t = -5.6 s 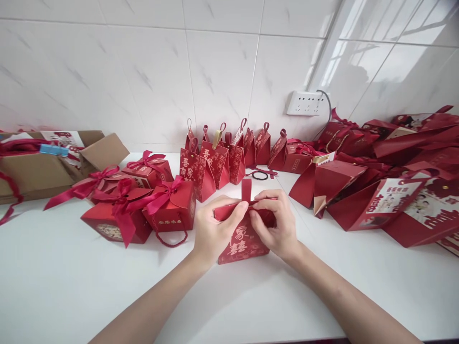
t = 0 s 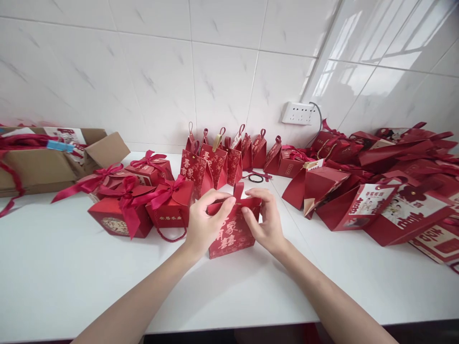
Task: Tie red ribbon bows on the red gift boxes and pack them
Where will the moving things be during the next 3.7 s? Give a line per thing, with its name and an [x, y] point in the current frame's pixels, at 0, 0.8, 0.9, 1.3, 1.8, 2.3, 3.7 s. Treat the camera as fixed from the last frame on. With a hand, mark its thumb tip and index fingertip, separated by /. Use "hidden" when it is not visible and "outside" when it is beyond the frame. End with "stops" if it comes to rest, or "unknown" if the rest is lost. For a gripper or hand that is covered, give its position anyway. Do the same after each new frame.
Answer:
triangular red gift box with floral print and loop handle: [234, 227] [233, 227] [235, 223] [254, 202] [255, 201] [234, 201] [240, 201]
left hand: [232, 199]/[233, 202] [229, 202]/[230, 206] [228, 203]/[229, 202] [249, 226]/[242, 201] [239, 214]/[235, 199] [220, 193]/[232, 203] [232, 210]/[223, 191]
right hand: [246, 207]/[246, 197] [247, 206]/[246, 191] [253, 200]/[249, 197] [278, 187]/[274, 186] [279, 185]/[274, 190] [260, 192]/[251, 187] [248, 197]/[240, 200]

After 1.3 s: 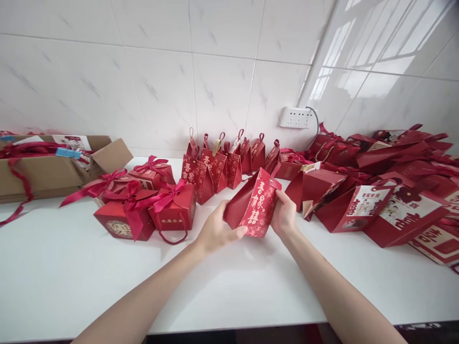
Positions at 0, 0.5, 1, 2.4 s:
triangular red gift box with floral print and loop handle: [253, 204] [254, 203] [234, 204] [240, 203]
left hand: [248, 227]/[241, 203] [238, 216]/[234, 201] [220, 196]/[232, 205] [231, 212]/[223, 194]
right hand: [276, 190]/[273, 189] [277, 187]/[273, 192] [259, 195]/[250, 189] [247, 200]/[240, 202]

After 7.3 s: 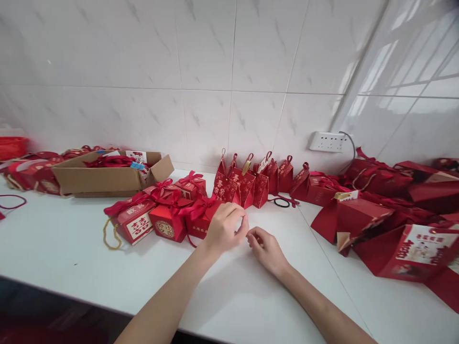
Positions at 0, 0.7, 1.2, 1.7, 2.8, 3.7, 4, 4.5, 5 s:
square red gift box with ribbon bow and gold emblem: [202, 220] [215, 236] [244, 252] [255, 232] [250, 221] stops
left hand: [242, 215]/[243, 222] [217, 194]/[215, 209] [236, 215]/[235, 223] [250, 216]/[250, 214] [252, 222]/[242, 204] [256, 222]/[241, 205] [257, 224]/[241, 205] [259, 225]/[242, 206] [260, 225]/[244, 207]
right hand: [247, 232]/[247, 240] [237, 249]/[239, 230] [264, 219]/[255, 232] [276, 211]/[267, 216] [263, 224]/[261, 208] [243, 245]/[243, 260] [247, 254]/[248, 267] [247, 264]/[244, 278] [282, 226]/[285, 242]

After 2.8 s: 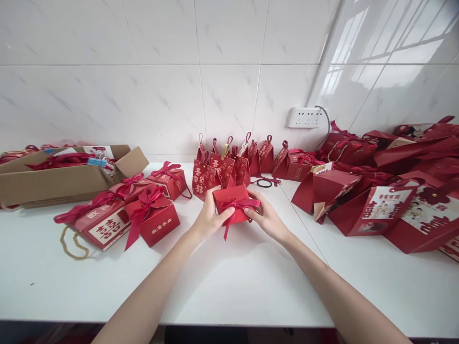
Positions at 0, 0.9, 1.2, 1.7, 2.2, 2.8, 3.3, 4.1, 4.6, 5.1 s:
left hand: [232, 207]/[222, 190] [236, 206]/[221, 191] [237, 207]/[221, 191] [239, 209]/[222, 192] [240, 209]/[224, 193] [240, 209]/[223, 193] [244, 213]/[226, 193] [230, 201]/[229, 206] [231, 201]/[227, 209] [227, 198]/[224, 206]
right hand: [243, 207]/[241, 191] [222, 232]/[224, 246] [229, 239]/[230, 251] [229, 248]/[228, 262] [261, 206]/[266, 220] [256, 231]/[269, 232] [251, 198]/[260, 208] [254, 202]/[262, 212] [255, 198]/[261, 213] [256, 201]/[265, 213]

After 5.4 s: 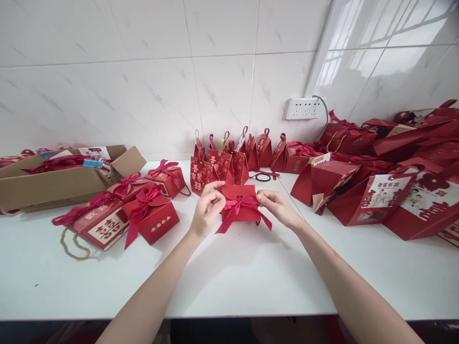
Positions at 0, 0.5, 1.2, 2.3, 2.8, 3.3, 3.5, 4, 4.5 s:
square red gift box with ribbon bow and gold emblem: [240, 204] [246, 227] [244, 226] [235, 205] [235, 199] [238, 205] [237, 206] [237, 210] [236, 202]
left hand: [225, 199]/[223, 208] [228, 199]/[228, 207] [231, 201]/[227, 210] [223, 197]/[220, 202] [223, 194]/[220, 199] [222, 192]/[219, 194] [222, 191]/[221, 196] [222, 192]/[216, 206] [221, 195]/[217, 205]
right hand: [257, 194]/[266, 205] [257, 196]/[265, 208] [256, 195]/[263, 208] [250, 190]/[250, 202] stops

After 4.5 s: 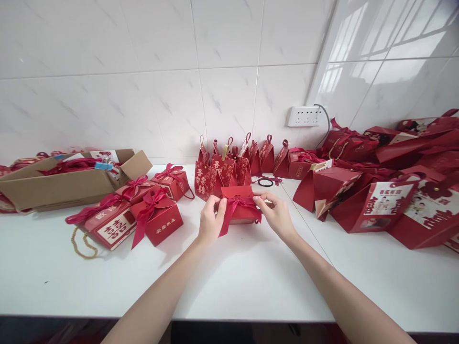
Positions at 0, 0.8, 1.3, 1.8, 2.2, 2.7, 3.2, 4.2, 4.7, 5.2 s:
left hand: [225, 199]/[221, 208] [223, 197]/[225, 205] [223, 197]/[223, 207] [230, 202]/[222, 201] [231, 204]/[222, 196] [230, 204]/[222, 197] [231, 205]/[223, 197] [234, 207]/[224, 199] [235, 208]/[225, 199] [238, 209]/[227, 200]

